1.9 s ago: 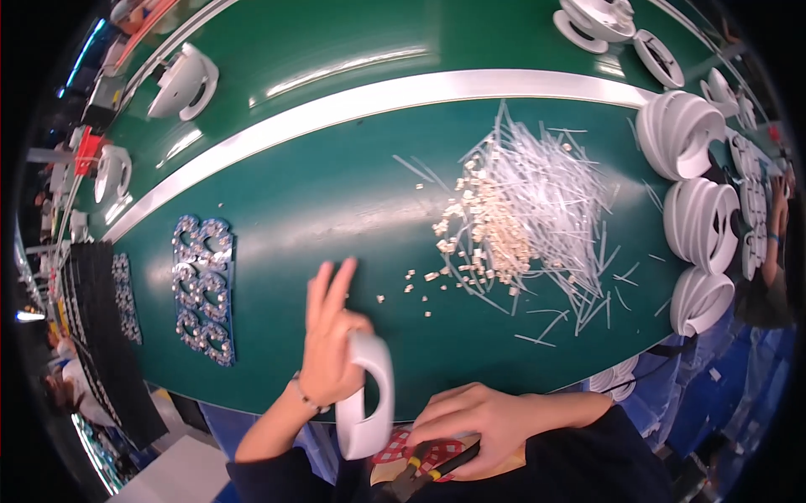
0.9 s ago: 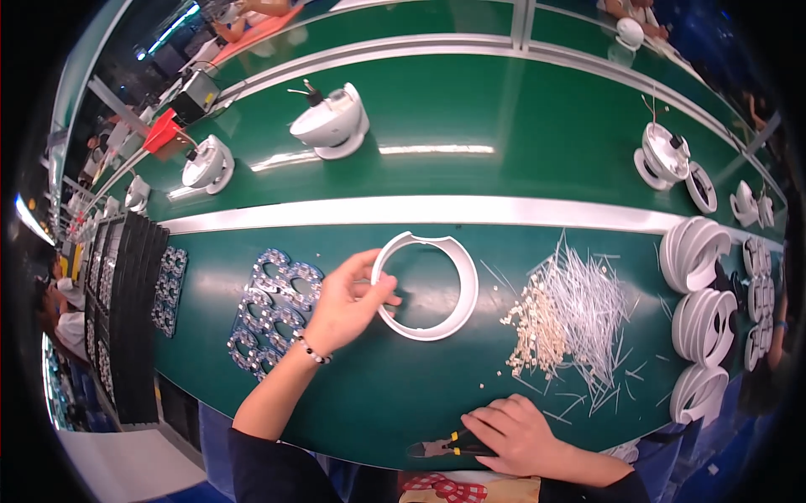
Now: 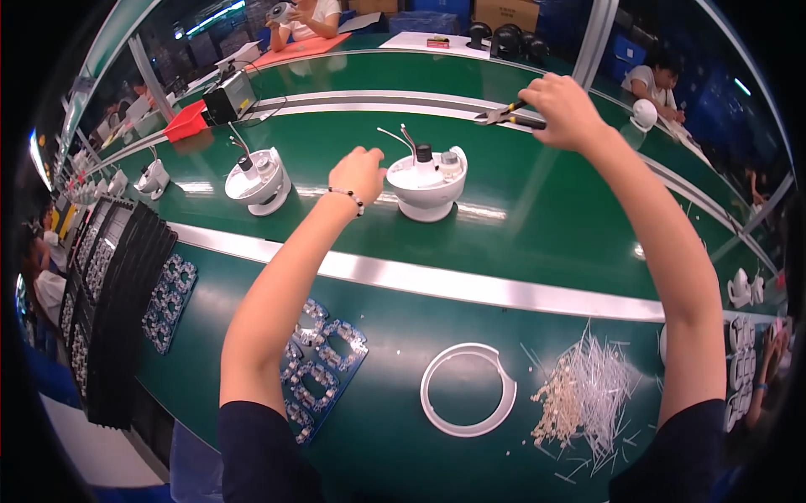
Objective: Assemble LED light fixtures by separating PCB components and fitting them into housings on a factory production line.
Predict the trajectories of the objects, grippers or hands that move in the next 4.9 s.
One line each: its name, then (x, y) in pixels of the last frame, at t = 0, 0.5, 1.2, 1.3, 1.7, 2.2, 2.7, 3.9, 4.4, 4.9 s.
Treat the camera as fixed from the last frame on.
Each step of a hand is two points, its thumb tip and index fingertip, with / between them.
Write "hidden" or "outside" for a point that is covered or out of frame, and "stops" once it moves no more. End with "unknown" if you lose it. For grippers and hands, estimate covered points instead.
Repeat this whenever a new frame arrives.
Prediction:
black and yellow cutting pliers: (511, 114) (463, 141) (494, 150) (507, 152) (536, 104) (403, 101) (375, 137) hidden outside (495, 473)
left hand: (382, 171)/(379, 163) (420, 146)/(412, 147) (448, 150)/(446, 148) (458, 148)/(456, 145) (562, 274)/(560, 269) (281, 148)/(274, 131) (318, 149)/(309, 155) (578, 260)/(554, 255) (420, 272)/(424, 256) (318, 362)/(310, 332)
right hand: (542, 128)/(528, 99) (491, 143)/(476, 126) (518, 155)/(510, 142) (529, 152)/(523, 142) (566, 109)/(550, 85) (426, 106)/(402, 82) (397, 137)/(376, 120) unknown

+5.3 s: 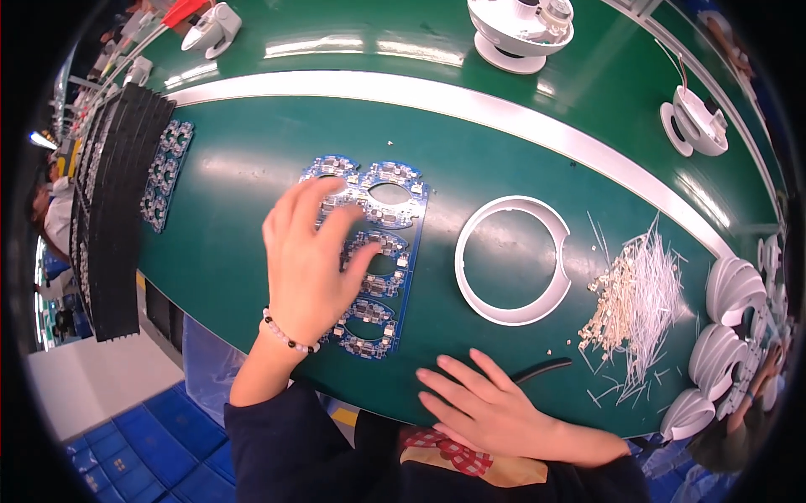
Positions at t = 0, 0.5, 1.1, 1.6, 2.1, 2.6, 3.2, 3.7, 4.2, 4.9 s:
left hand: (366, 249)/(356, 219) (400, 279)/(404, 269) (498, 344)/(522, 327) (362, 266)/(364, 252) (388, 262)/(387, 259) (390, 292)/(392, 283) (447, 344)/(460, 337) (339, 202)/(339, 193) (339, 197)/(337, 192) (308, 201)/(314, 186)
right hand: (446, 423)/(430, 396) (414, 422)/(393, 375) (408, 424)/(390, 382) unknown

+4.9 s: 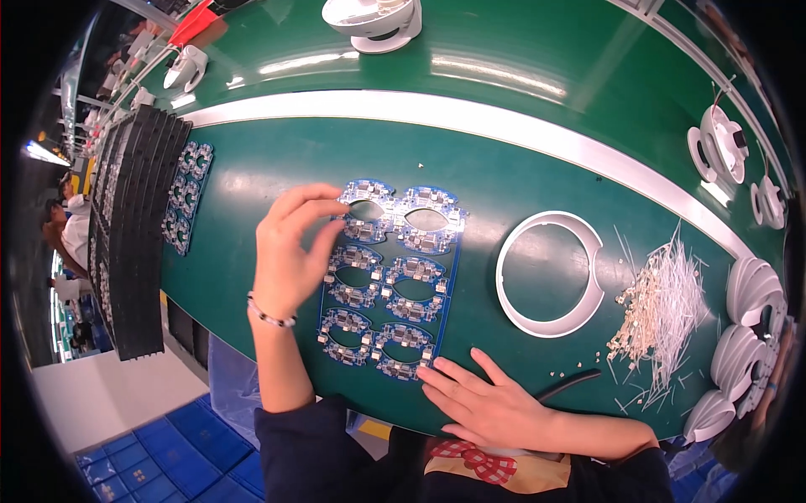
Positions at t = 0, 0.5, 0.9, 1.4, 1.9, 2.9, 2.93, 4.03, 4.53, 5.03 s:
black and yellow cutting pliers: (547, 392) (547, 392) (547, 392) (547, 392) (547, 392) (547, 392) (547, 392) (547, 392) (758, 153) (641, 23)
left hand: (340, 222)/(346, 208) (328, 215)/(328, 206) (482, 320)/(509, 311) (347, 224)/(346, 213) (337, 226)/(335, 222) (324, 211)/(328, 199) (325, 210)/(328, 200) (526, 343)/(565, 329) (436, 316)/(468, 301) (379, 290)/(392, 263)

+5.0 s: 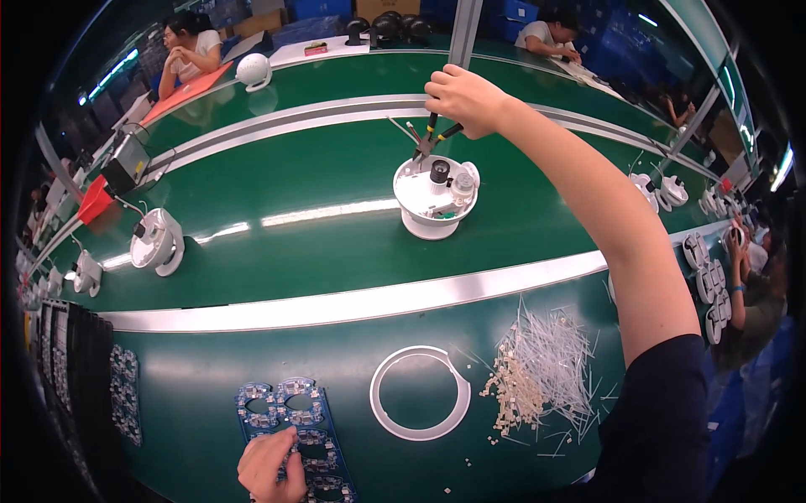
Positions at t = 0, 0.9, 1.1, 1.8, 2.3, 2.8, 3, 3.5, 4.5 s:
black and yellow cutting pliers: (433, 135) (488, 128) (504, 137) (533, 175) (592, 180) (396, 127) (290, 121) (257, 162) (307, 125)
left hand: (288, 454)/(285, 435) (286, 448)/(283, 428) (286, 446)/(285, 428) (286, 445)/(285, 424) (285, 452)/(285, 433) (332, 468)/(337, 458) outside outside (264, 450)/(257, 440)
right hand: (464, 119)/(444, 108) (514, 115)/(504, 107) (530, 127)/(520, 117) (556, 162)/(545, 152) (612, 171)/(601, 161) (432, 109)/(399, 89) (319, 106)/(298, 92) (283, 145)/(267, 135) (341, 118)/(327, 93)

